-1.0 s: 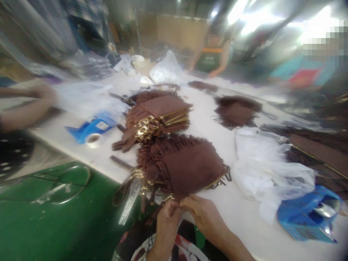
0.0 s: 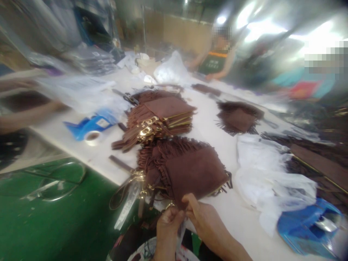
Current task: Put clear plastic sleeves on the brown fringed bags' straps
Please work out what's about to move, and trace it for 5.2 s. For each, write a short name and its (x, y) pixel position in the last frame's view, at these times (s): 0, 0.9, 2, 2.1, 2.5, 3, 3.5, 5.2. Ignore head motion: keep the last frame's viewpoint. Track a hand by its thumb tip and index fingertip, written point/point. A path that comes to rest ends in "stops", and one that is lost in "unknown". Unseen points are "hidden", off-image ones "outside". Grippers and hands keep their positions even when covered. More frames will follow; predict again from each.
clear plastic sleeve: (181, 231) (185, 231) (185, 226) (184, 229) (186, 228) (191, 233) (193, 235) hidden
left hand: (184, 211)/(180, 218) (185, 211)/(184, 213) (186, 214)/(184, 216) (186, 215)/(183, 216) (183, 215)/(182, 217) (184, 217)/(186, 217) (188, 221)/(187, 218) unknown
right hand: (191, 211)/(183, 204) (193, 210)/(188, 209) (188, 223)/(185, 212) (189, 221)/(185, 213) (189, 221)/(185, 213) (194, 227)/(191, 216) (193, 224)/(189, 220) (261, 205)/(256, 199)

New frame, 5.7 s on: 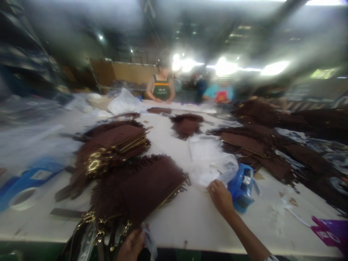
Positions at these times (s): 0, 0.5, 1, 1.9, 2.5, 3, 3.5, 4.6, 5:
clear plastic sleeve: (149, 241) (146, 252) (144, 236) stops
clear plastic sleeve: (207, 181) (208, 195) outside outside outside outside outside outside outside
left hand: (143, 231)/(144, 226) (154, 243)/(152, 229) outside outside outside outside outside outside (111, 255)/(121, 254)
right hand: (209, 187)/(209, 190) (213, 201)/(210, 203) (180, 249)/(192, 259) outside outside outside outside (120, 236)/(120, 239) (121, 239)/(120, 245)

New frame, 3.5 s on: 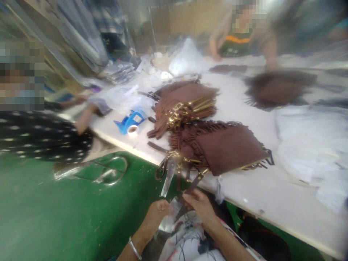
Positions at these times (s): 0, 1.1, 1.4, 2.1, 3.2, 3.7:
clear plastic sleeve: (170, 216) (181, 206) (196, 194) (202, 185) (203, 191) (205, 198)
left hand: (174, 206)/(173, 213) (183, 201)/(185, 203) (197, 185)/(201, 188) (205, 174)/(205, 175) (202, 179)/(203, 180) (207, 183)/(205, 185)
right hand: (184, 194)/(184, 194) (203, 177)/(200, 178) (206, 179)/(201, 182) (214, 177)/(209, 173) (209, 183)/(206, 185) (211, 185)/(209, 188)

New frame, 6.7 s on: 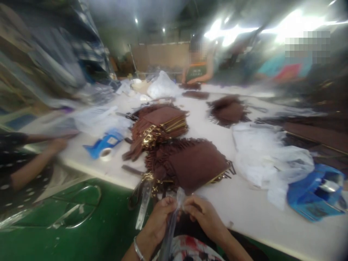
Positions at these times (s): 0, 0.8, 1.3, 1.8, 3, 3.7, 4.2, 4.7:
clear plastic sleeve: (172, 221) (166, 225) (165, 223) (166, 225) (169, 223) (170, 226) (170, 227) (166, 227)
right hand: (188, 208)/(186, 213) (180, 204)/(177, 209) (179, 202)/(175, 208) (180, 202)/(175, 191) (177, 203)/(177, 190) (178, 203)/(177, 191) (179, 204)/(177, 194) (182, 204)/(179, 192)

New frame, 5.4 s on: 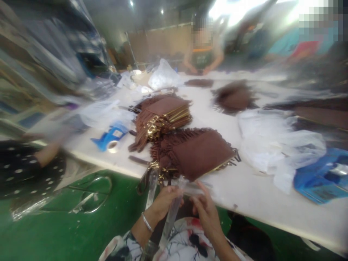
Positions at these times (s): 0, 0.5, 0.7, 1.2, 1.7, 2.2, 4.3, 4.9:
brown fringed bag: (166, 109) (166, 109) (166, 109) (166, 109) (166, 109) (166, 109) (166, 109) (189, 148)
clear plastic sleeve: (171, 216) (171, 214) (174, 213) (176, 215) (180, 215) (172, 211) hidden hidden
left hand: (181, 190)/(183, 195) (181, 191)/(183, 194) (183, 190)/(185, 196) (189, 193)/(188, 200) (183, 189)/(192, 196) (172, 231)/(172, 231) (166, 182)/(167, 178) (168, 178)/(175, 177)
right hand: (196, 197)/(198, 184) (189, 205)/(187, 196) (187, 199)/(183, 194) (188, 200)/(185, 203) (212, 202)/(206, 193) (209, 215)/(203, 209) unknown

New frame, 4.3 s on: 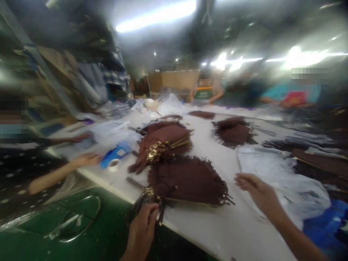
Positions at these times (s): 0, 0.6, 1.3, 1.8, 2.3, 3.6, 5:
clear plastic sleeve: hidden hidden (290, 238) (286, 248) (265, 260) outside (152, 255)
left hand: (158, 212)/(159, 208) (160, 209)/(167, 209) (168, 211)/(167, 205) (189, 231)/(192, 223) outside/(260, 255) outside (156, 254)/outside

